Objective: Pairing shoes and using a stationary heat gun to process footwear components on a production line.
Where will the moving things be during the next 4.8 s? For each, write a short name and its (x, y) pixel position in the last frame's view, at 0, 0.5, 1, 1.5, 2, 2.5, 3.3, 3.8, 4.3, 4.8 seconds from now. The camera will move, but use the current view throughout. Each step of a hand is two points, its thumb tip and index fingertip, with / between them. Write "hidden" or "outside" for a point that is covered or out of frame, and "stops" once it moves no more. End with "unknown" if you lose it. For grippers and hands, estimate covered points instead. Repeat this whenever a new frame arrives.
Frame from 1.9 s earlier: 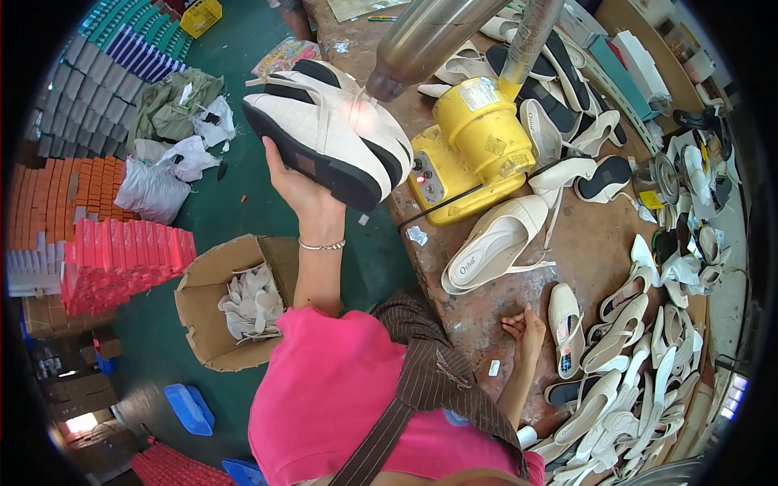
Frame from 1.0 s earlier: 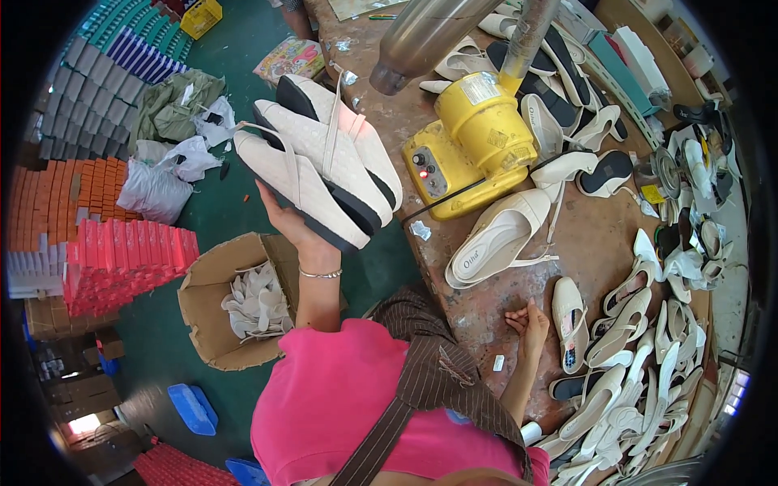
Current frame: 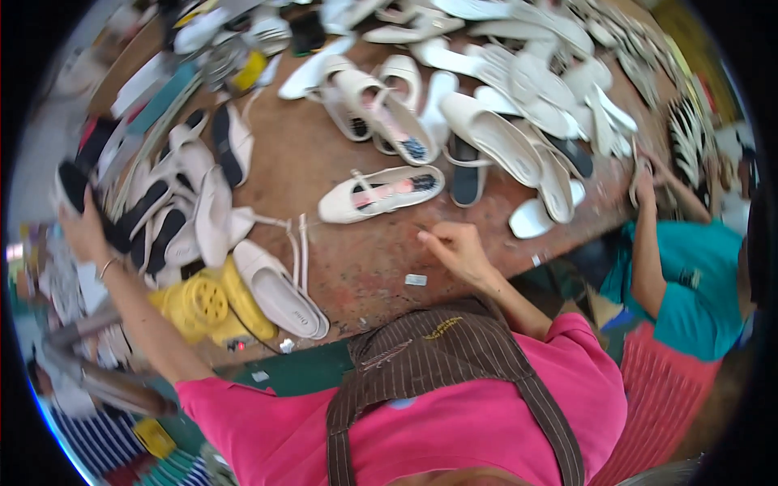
bunch of three cream slingback shoes: (88, 207) (146, 205) (144, 209) (144, 209) (144, 209) (144, 209) (144, 209) (144, 209) hidden hidden
bunch of two cream slingback shoes: (504, 148) (506, 129) (541, 157) (473, 144) (334, 233) (330, 239) (285, 287) (290, 286) (289, 298) (250, 388)
cream slingback shoe with black sole: (467, 173) (467, 173) (472, 130) (384, 231) (322, 273) (309, 280) (289, 341) (278, 340) (284, 336) (268, 411)
left hand: (93, 186)/(64, 207) (187, 160)/(163, 154) (478, 183)/(458, 135) (395, 272)/(407, 228) (303, 294)/(313, 249) (308, 308)/(301, 269) (284, 374)/(269, 310) (272, 323)/(267, 260) (273, 366)/(267, 326) (251, 432)/(245, 412)
right hand: (429, 235)/(437, 241) (528, 166)/(532, 142) (546, 201)/(554, 176) (503, 199)/(492, 177) (374, 285)/(371, 253) (373, 303)/(355, 253) (342, 308)/(336, 304) (356, 304)/(357, 304) (364, 268)/(350, 277) (371, 259)/(367, 260)

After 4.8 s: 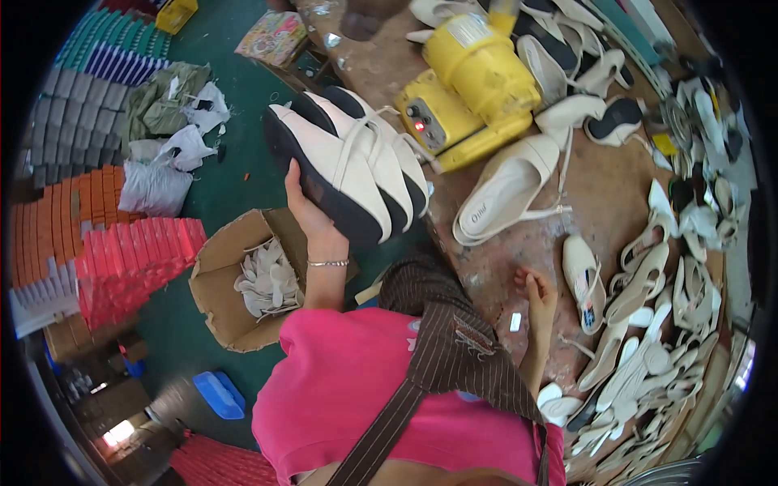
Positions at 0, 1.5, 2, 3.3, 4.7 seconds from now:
bunch of two cream slingback shoes: (371, 152) (325, 76) (325, 85) (610, 55) (661, 195)
cream slingback shoe with black sole: (328, 176) (295, 126) (292, 137) (601, 36) (619, 139)
cream slingback shoe with black sole: hidden hidden hidden (617, 377) (580, 280)
left hand: (292, 161)/(315, 140) (240, 134)/(257, 102) (242, 145)/(257, 112) outside (546, 312)/(574, 279)
right hand: (531, 276)/(524, 268) (541, 269)/(532, 265) (541, 269)/(533, 264) (555, 328)/(563, 321) (589, 367)/(594, 368)

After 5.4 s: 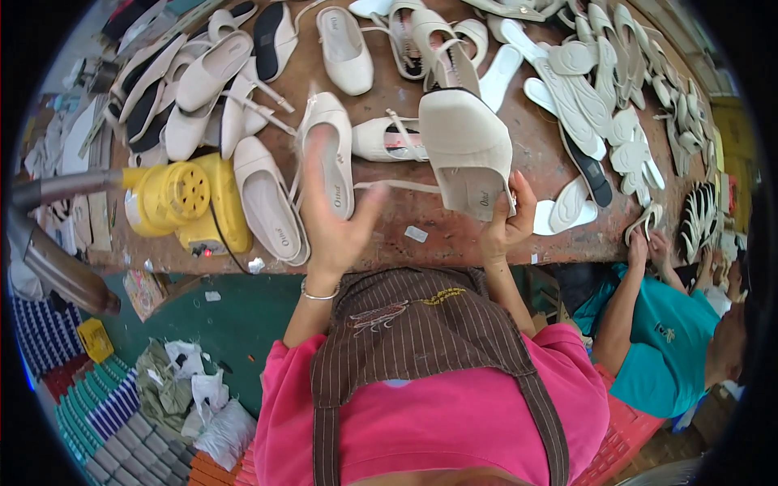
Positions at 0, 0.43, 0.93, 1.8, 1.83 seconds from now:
cream slingback shoe with black sole: (468, 152) (437, 160) (443, 165) stops
left hand: (378, 187)/(322, 139) (448, 225)/(405, 159) (449, 224)/(417, 167) (441, 217)/(427, 176) (441, 217)/(428, 177)
right hand: (502, 193)/(515, 173) (453, 191)/(451, 173) (439, 193)/(428, 166) (419, 190)/(398, 186) (416, 188)/(395, 185)

